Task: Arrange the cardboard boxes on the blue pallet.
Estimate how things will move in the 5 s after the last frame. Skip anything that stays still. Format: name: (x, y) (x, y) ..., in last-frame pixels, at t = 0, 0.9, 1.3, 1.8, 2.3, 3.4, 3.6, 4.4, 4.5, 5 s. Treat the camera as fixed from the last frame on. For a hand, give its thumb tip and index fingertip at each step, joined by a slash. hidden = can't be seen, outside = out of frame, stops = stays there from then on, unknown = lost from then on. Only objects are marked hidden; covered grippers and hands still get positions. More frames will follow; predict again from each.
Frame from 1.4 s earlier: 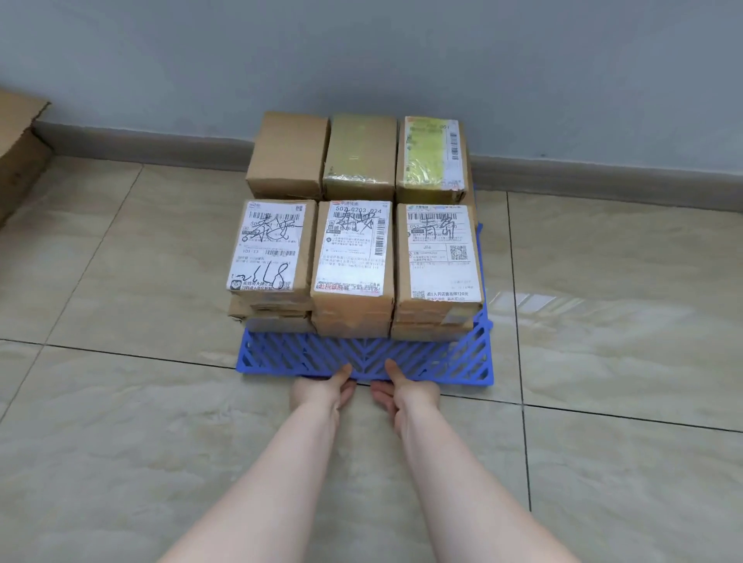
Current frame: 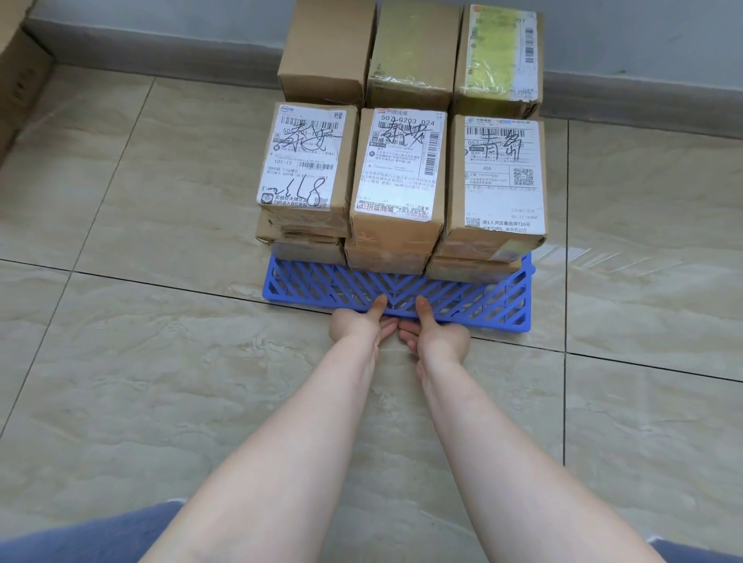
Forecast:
left hand: (388, 301)/(378, 305) (295, 289)/(277, 291) (302, 174)/(273, 188) (289, 184)/(272, 205) (290, 183)/(274, 196) (388, 227)/(354, 138) (391, 225)/(353, 136) (345, 197)/(293, 127) (344, 178)/(282, 114) (323, 52)/(259, 59)
right hand: (419, 295)/(412, 314) (387, 279)/(403, 304) (510, 182)/(546, 175) (480, 205)/(514, 183) (475, 208)/(520, 189) (480, 203)/(515, 189) (475, 203)/(528, 178) (478, 198)/(517, 172) (498, 184)/(543, 168) (511, 54)/(572, 67)

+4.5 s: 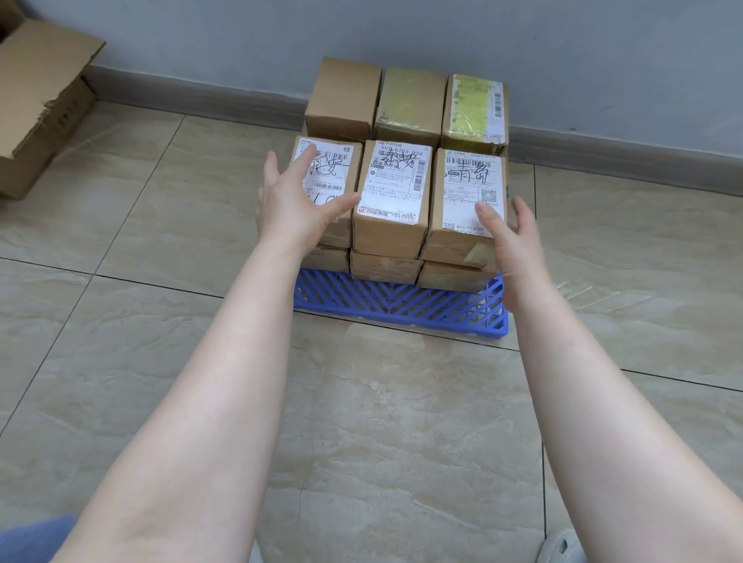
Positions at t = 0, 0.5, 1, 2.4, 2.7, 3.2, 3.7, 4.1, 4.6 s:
left hand: (357, 191)/(310, 142) (343, 100)/(290, 104) (339, 103)/(316, 121) (334, 128)/(266, 137) (346, 193)/(298, 205) (341, 190)/(297, 203) (350, 186)/(314, 208) (332, 130)/(280, 162) (349, 97)/(302, 123)
right hand: (476, 198)/(511, 192) (483, 108)/(529, 121) (471, 119)/(485, 135) (473, 161)/(506, 187) (455, 197)/(479, 206) (457, 193)/(479, 211) (451, 190)/(476, 216) (484, 143)/(510, 182) (469, 122)/(478, 153)

